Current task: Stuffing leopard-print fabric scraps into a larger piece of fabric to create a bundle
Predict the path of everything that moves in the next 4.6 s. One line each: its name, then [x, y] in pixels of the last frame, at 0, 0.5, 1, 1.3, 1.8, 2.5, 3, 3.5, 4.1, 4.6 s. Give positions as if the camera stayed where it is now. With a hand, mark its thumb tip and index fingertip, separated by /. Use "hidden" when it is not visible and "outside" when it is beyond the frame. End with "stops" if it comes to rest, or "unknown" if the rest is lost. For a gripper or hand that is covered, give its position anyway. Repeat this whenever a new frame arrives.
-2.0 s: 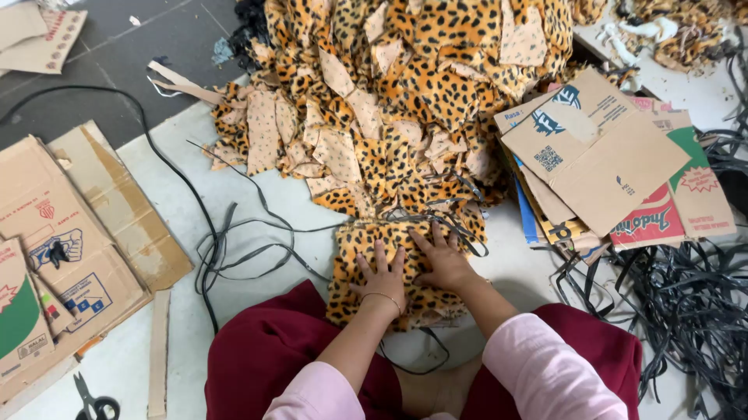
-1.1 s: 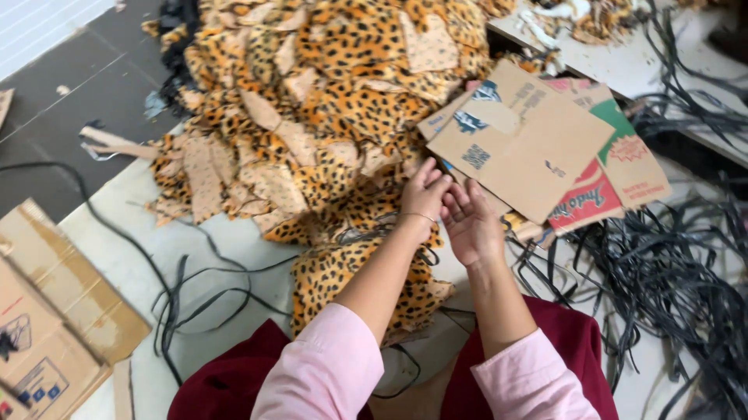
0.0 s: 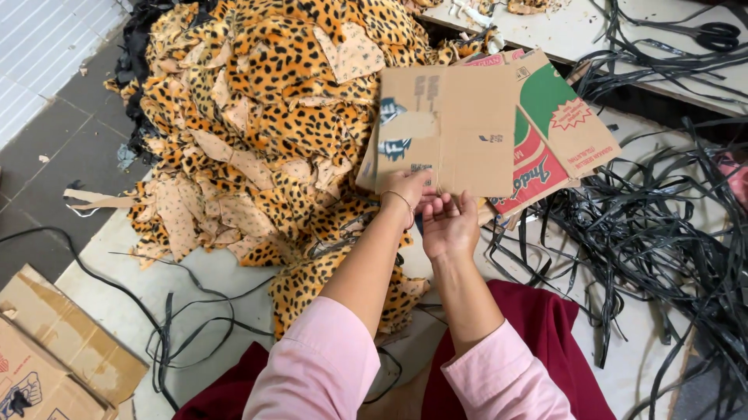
brown cardboard sheet with QR code: [446, 131] [431, 131] [448, 129] [380, 195] [339, 295] [346, 302] [344, 309] stops
left hand: [433, 170]/[422, 175] [397, 165]/[360, 163] [383, 153]/[375, 152] [315, 231]/[309, 214] [296, 325]/[294, 324] [303, 331]/[296, 331] [345, 328]/[329, 291] stops
right hand: [465, 193]/[455, 197] [412, 204]/[409, 208] [408, 203]/[397, 203] [407, 210]/[377, 216] [387, 289]/[388, 262] [385, 290]/[394, 269] [397, 267]/[391, 258] [313, 228]/[292, 199] [330, 241]/[321, 219] [297, 258]/[283, 244]

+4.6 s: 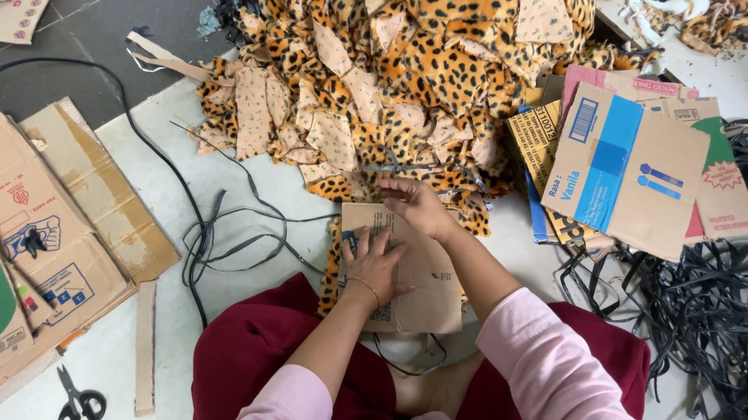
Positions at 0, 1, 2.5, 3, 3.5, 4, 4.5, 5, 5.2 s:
squarish leopard-print scrap: hidden [436, 210] [416, 258] [410, 257] [422, 246] [420, 237] [428, 243] stops
long curved leopard-print scrap: [450, 72] [450, 72] [450, 72] [450, 72] [450, 72] [450, 72] [450, 72] [450, 72] [419, 70]
left hand: [412, 288]/[407, 246] [381, 219]/[387, 222] [389, 247]/[394, 217] [388, 243]/[372, 238] [393, 282]/[373, 245] [393, 281]/[373, 246] [395, 278]/[376, 246] [405, 237]/[397, 207] [399, 225]/[390, 198]
right hand: [389, 202]/[378, 182] [445, 168]/[459, 169] [447, 255]/[454, 239] [414, 264]/[411, 235] [435, 246]/[448, 231] [398, 256]/[413, 219] [398, 256]/[412, 218] [415, 135]/[428, 118] [414, 98]/[422, 80]

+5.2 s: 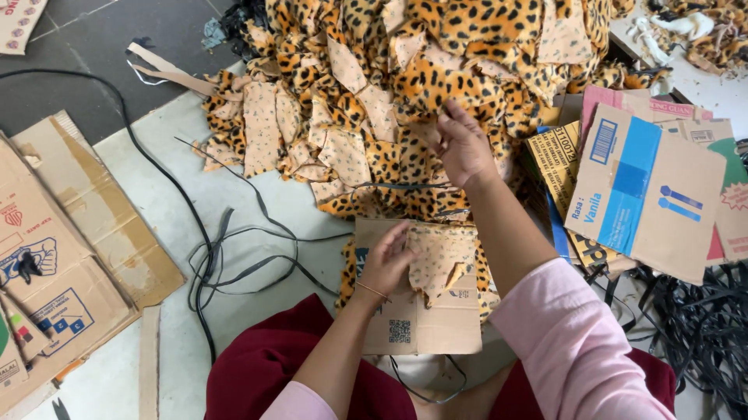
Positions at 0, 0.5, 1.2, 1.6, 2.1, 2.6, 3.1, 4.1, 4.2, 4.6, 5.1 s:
long curved leopard-print scrap: [438, 89] [412, 242] [412, 264] [430, 224] [493, 328] [482, 315] [468, 308] [419, 302] [407, 300] [401, 296] [399, 297]
left hand: [421, 248]/[410, 219] [389, 223]/[401, 212] [419, 283]/[416, 238] [405, 269]/[393, 236] [393, 304]/[363, 273] [375, 296]/[353, 268] [474, 362]/[454, 306] [356, 269]/[369, 251] [359, 268]/[364, 247] [379, 281]/[359, 277] [372, 276]/[363, 272]
right hand: [439, 119]/[446, 101] [417, 274]/[403, 272] [435, 265]/[428, 235] [470, 190]/[464, 190] [489, 304]/[485, 307] [482, 290]/[481, 291] [500, 301]/[491, 312] [465, 294]/[461, 293] [455, 313]/[456, 312] [449, 323]/[463, 330] [440, 336]/[459, 342]

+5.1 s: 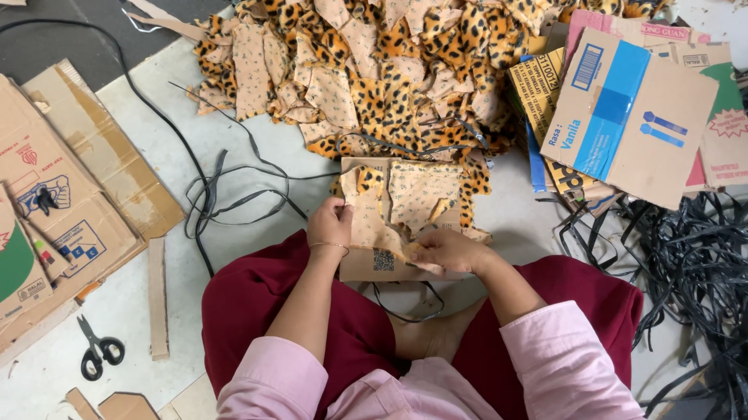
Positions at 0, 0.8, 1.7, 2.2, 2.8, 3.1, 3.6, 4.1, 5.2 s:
long curved leopard-print scrap: [376, 225] [373, 230] [370, 222] [365, 225] [365, 210] [363, 207] [366, 203] [377, 225] [394, 237]
left hand: [352, 208]/[345, 205] [353, 209]/[344, 209] [351, 214]/[345, 210] [342, 202]/[338, 202] [345, 213]/[347, 208] [344, 208]/[347, 206] [345, 199]/[346, 208] [367, 209]/[341, 199] [411, 214]/[405, 202]
right hand: [412, 257]/[430, 263] [375, 209]/[366, 201] [383, 177]/[369, 163] [346, 213]/[342, 183] [351, 222]/[364, 192] [351, 223]/[372, 193] [348, 231]/[354, 197] [403, 214]/[409, 204] [414, 215]/[411, 209]

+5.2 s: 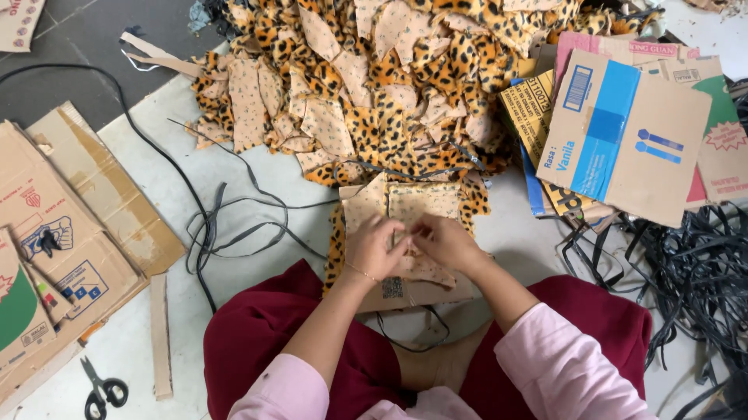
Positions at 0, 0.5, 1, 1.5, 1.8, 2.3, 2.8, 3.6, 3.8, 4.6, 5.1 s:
small leopard-print scrap: [376, 134] [374, 127] [382, 122] [395, 236] [398, 230] [394, 218] [387, 219] stops
irregular leopard-print scrap: hidden hidden hidden hidden hidden hidden [385, 139] [390, 117] [411, 210] [436, 271] [435, 265]
left hand: [409, 242]/[403, 230] [384, 157]/[375, 144] [366, 131]/[371, 124] [408, 219]/[405, 211] [382, 230]/[377, 201] [383, 233]/[380, 226] [400, 162]/[397, 148] [381, 116]/[378, 119] [399, 195]/[382, 169] [398, 252]/[392, 231] [402, 254]/[397, 234]
right hand: [413, 244]/[409, 237] [387, 159]/[391, 130] [387, 166]/[371, 155] [402, 242]/[414, 224] [402, 238]/[408, 231] [398, 237]/[396, 226] [394, 173]/[395, 150] [433, 162]/[428, 147] [455, 208]/[456, 204] [455, 256]/[456, 248] [468, 264]/[462, 256]

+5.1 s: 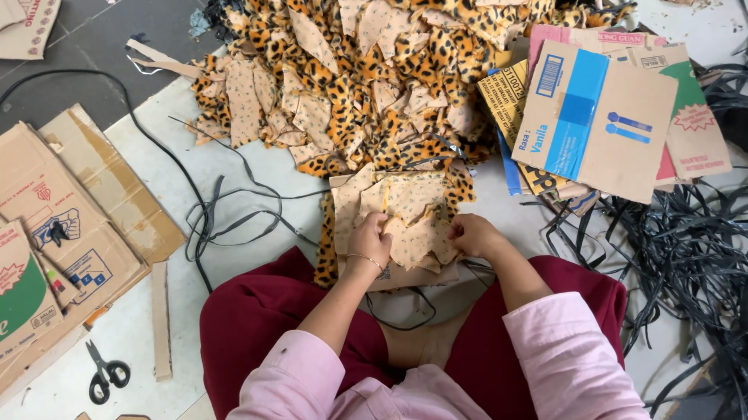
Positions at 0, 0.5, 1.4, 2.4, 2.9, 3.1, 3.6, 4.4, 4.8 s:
irregular leopard-print scrap: [417, 238] [420, 234] [432, 228] [422, 219] stops
tapered leopard-print scrap: hidden hidden hidden hidden [391, 178] [401, 210] [388, 243] stops
left hand: [391, 236]/[386, 218] [414, 195]/[415, 180] [412, 206]/[415, 193] [410, 124]/[404, 119] [373, 136]/[389, 150] [380, 193]/[370, 189] [357, 250]/[349, 246] [351, 266]/[349, 245] [358, 273]/[361, 254]
right hand: [455, 246]/[449, 239] [439, 273]/[438, 266] [440, 237]/[452, 233] [415, 121]/[424, 96] [414, 191]/[410, 189] [427, 228]/[429, 218] [429, 241]/[423, 236] [415, 271]/[415, 263] [394, 281]/[391, 264]

